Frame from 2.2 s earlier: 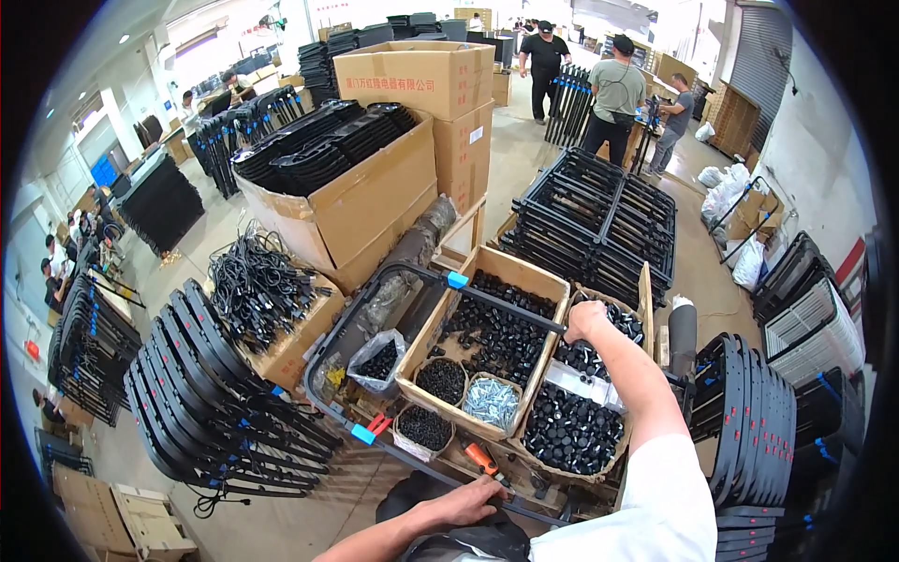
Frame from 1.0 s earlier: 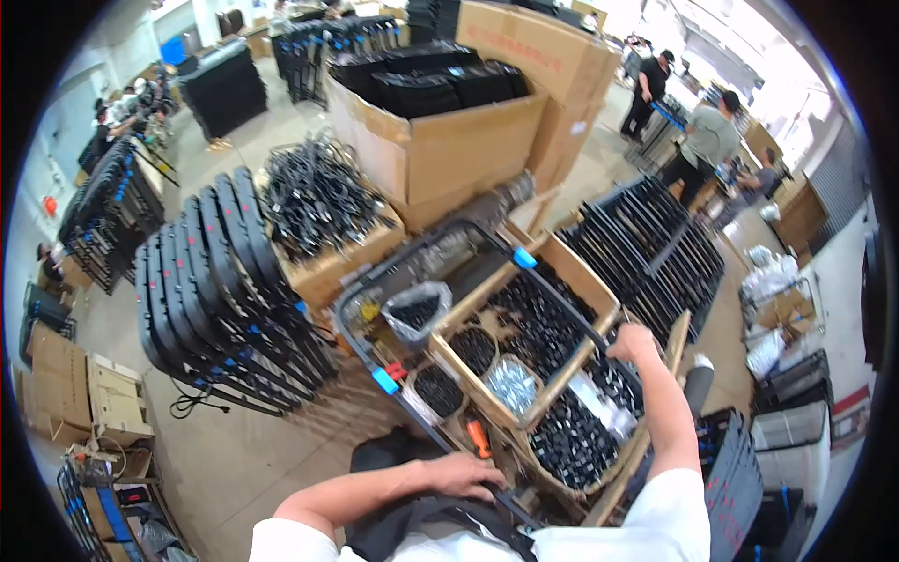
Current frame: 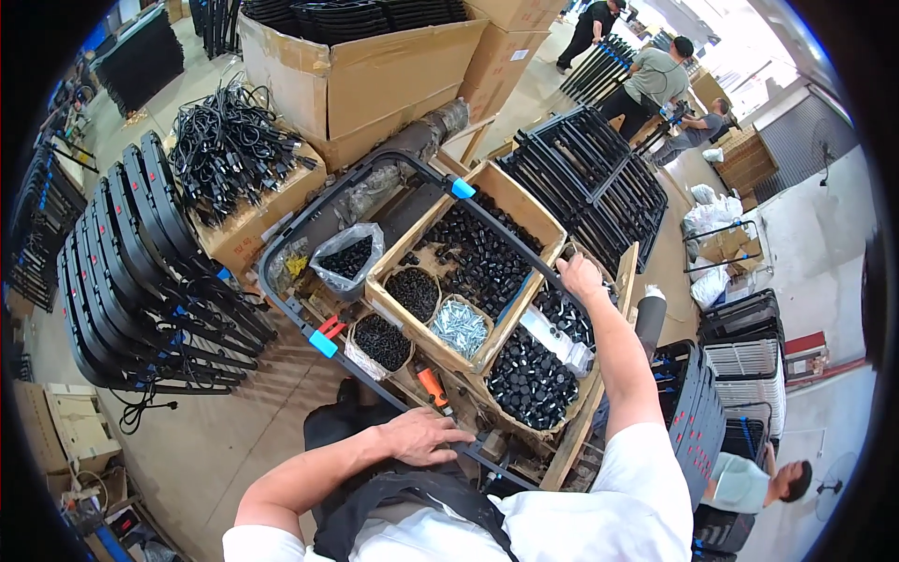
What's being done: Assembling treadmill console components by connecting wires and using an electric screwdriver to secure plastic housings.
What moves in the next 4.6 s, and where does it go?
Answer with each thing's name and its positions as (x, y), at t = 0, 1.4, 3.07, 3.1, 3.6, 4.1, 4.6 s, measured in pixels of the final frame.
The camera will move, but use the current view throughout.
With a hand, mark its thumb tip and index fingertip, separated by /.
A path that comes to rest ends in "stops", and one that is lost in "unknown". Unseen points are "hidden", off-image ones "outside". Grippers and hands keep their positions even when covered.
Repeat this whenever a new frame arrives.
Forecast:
left hand: (459, 461)/(474, 438) (453, 460)/(457, 434) (453, 458)/(465, 441) (454, 458)/(465, 440) (455, 458)/(465, 438) (463, 457)/(462, 447) (460, 444)/(456, 428)
right hand: (568, 270)/(585, 264) (551, 267)/(568, 262) (554, 262)/(570, 272) (555, 261)/(571, 271) (554, 274)/(571, 268) (559, 262)/(571, 256) (549, 267)/(566, 272)

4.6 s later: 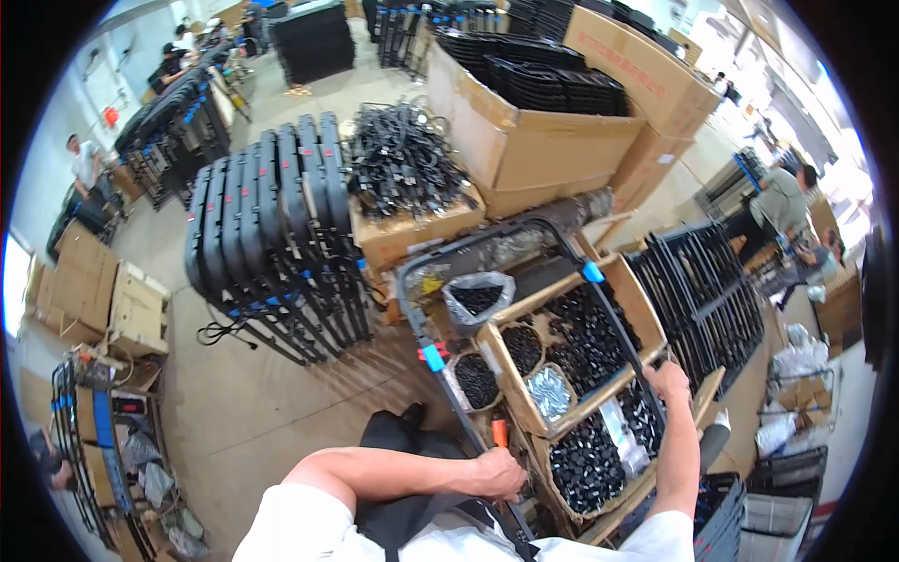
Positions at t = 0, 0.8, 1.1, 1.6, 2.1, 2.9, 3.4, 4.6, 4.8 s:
left hand: (505, 493)/(509, 478) (518, 481)/(519, 465) (512, 463)/(514, 447) (503, 425)/(483, 423) (504, 427)/(485, 424) (500, 426)/(486, 424) (505, 421)/(492, 420) (495, 423)/(490, 417) (438, 413)/(438, 405)
right hand: (643, 367)/(657, 377) (652, 360)/(665, 357) (653, 353)/(667, 351) (647, 376)/(664, 371) (651, 361)/(668, 360) (660, 394)/(666, 387) (666, 394)/(671, 389) (642, 356)/(657, 352) (654, 372)/(667, 371)

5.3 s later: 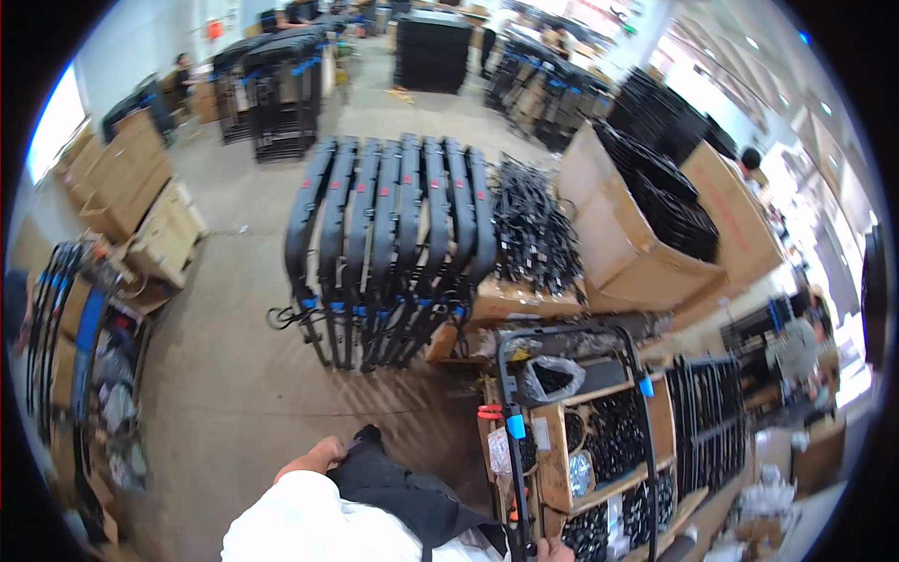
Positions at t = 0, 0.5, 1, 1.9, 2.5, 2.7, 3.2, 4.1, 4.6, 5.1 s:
left hand: (346, 450)/(340, 451) (369, 398)/(368, 399) (309, 412)/(306, 414) (350, 404)/(344, 406) (361, 386)/(361, 391) (363, 382)/(365, 388) (344, 387)/(353, 392) (332, 403)/(326, 409) (342, 395)/(340, 400) (390, 407)/(386, 411)
right hand: (540, 544)/(545, 539) (537, 543)/(546, 557) (545, 548)/outside (537, 545)/(550, 557) (537, 542)/(553, 555) (532, 545)/(548, 557) (542, 544)/(554, 556) (540, 547)/(543, 557) (546, 545)/outside outside

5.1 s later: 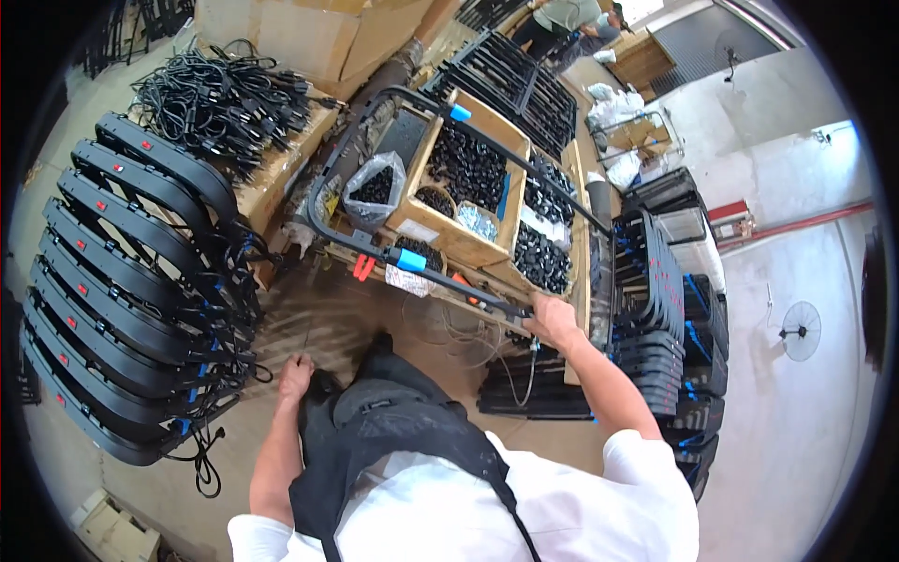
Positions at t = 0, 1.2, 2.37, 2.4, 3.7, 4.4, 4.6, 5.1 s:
left hand: (309, 358)/(311, 362) (287, 385)/(290, 386) (284, 389)/(288, 397) (283, 392)/(287, 399) (258, 372)/(261, 375) (272, 378)/(273, 381) (277, 386)/(277, 388) (273, 425)/(276, 423)
right hand: (535, 326)/(543, 317) (543, 313)/(545, 311) (534, 303)/(543, 297) (533, 300)/(542, 292) (524, 301)/(533, 301) (519, 305)/(531, 305) (525, 304)/(534, 305) (256, 134)/(263, 138)

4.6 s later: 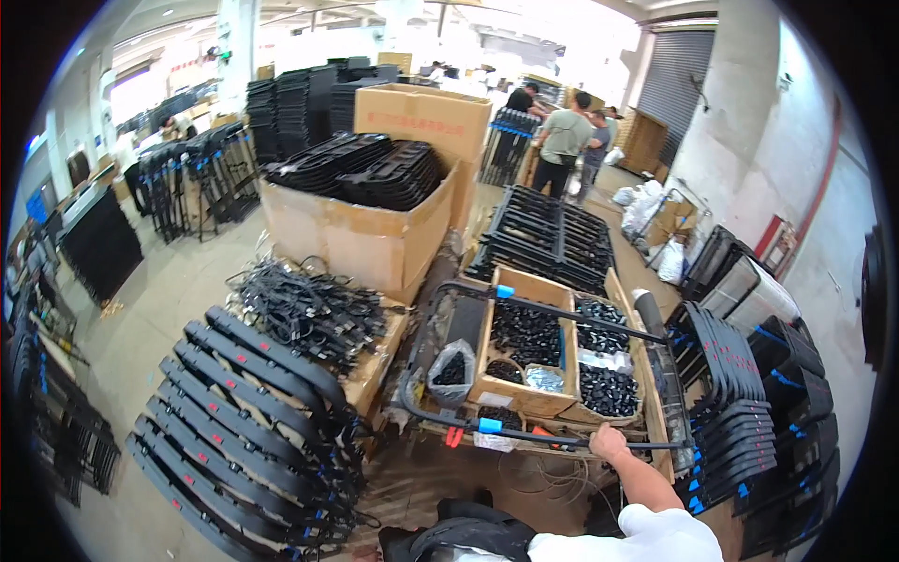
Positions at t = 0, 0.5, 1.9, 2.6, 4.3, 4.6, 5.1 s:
black power cord with white and green wire ends: hidden hidden (404, 379) (361, 431) (418, 530) (420, 530) (436, 502)
left hand: (378, 536)/(377, 539) outside (403, 400)/(404, 398) (387, 457)/(375, 460) (377, 509)/(378, 494) (392, 514)/(391, 499) (416, 503)/(414, 501)
right hand: (595, 434)/(606, 433) (351, 341)/(355, 342) (397, 373)/(408, 390) (316, 336)/(312, 349) (429, 539)/(420, 540) (435, 529)/(429, 523) (447, 506)/(448, 502)

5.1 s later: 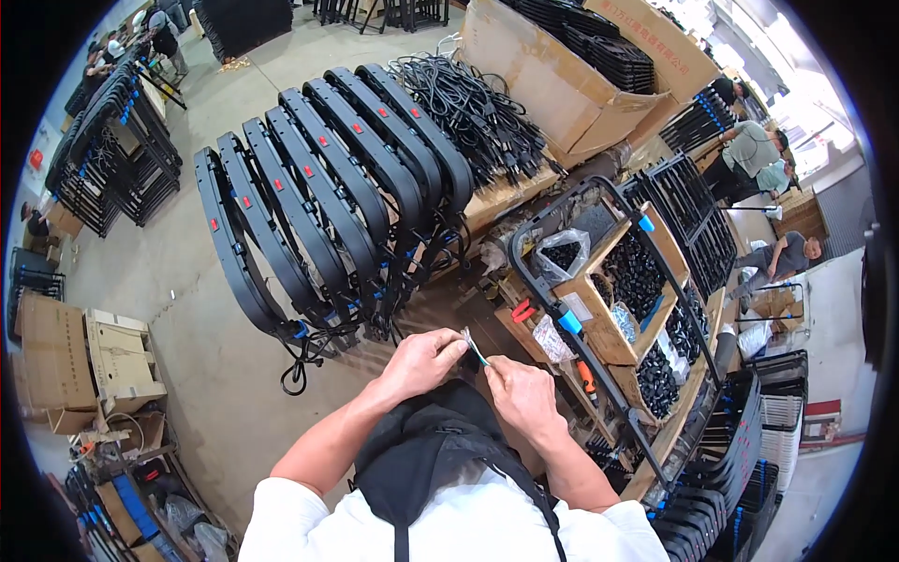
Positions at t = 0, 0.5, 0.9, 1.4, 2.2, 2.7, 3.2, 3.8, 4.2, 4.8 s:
black power cord with white and green wire ends: (483, 361) (476, 361) (484, 347) (502, 315) (497, 312) (496, 304) (500, 295) (498, 292) (500, 296) (512, 286)
left hand: (466, 349)/(462, 346) (477, 347)/(458, 350) (488, 335)/(482, 329) (508, 299)/(508, 302) (504, 296)/(503, 305) (510, 288)/(506, 299) (480, 301)/(473, 295) (480, 313)/(474, 328) (486, 316)/(485, 327) (493, 302)/(495, 305)
right hand: (491, 371)/(493, 368) (486, 372)/(490, 376) (483, 361)/(485, 366) (501, 326)/(502, 341) (494, 318)/(485, 327) (493, 310)/(482, 318) (506, 294)/(494, 295) (536, 285)/(532, 300) (527, 264)/(516, 278) (581, 256)/(568, 259)

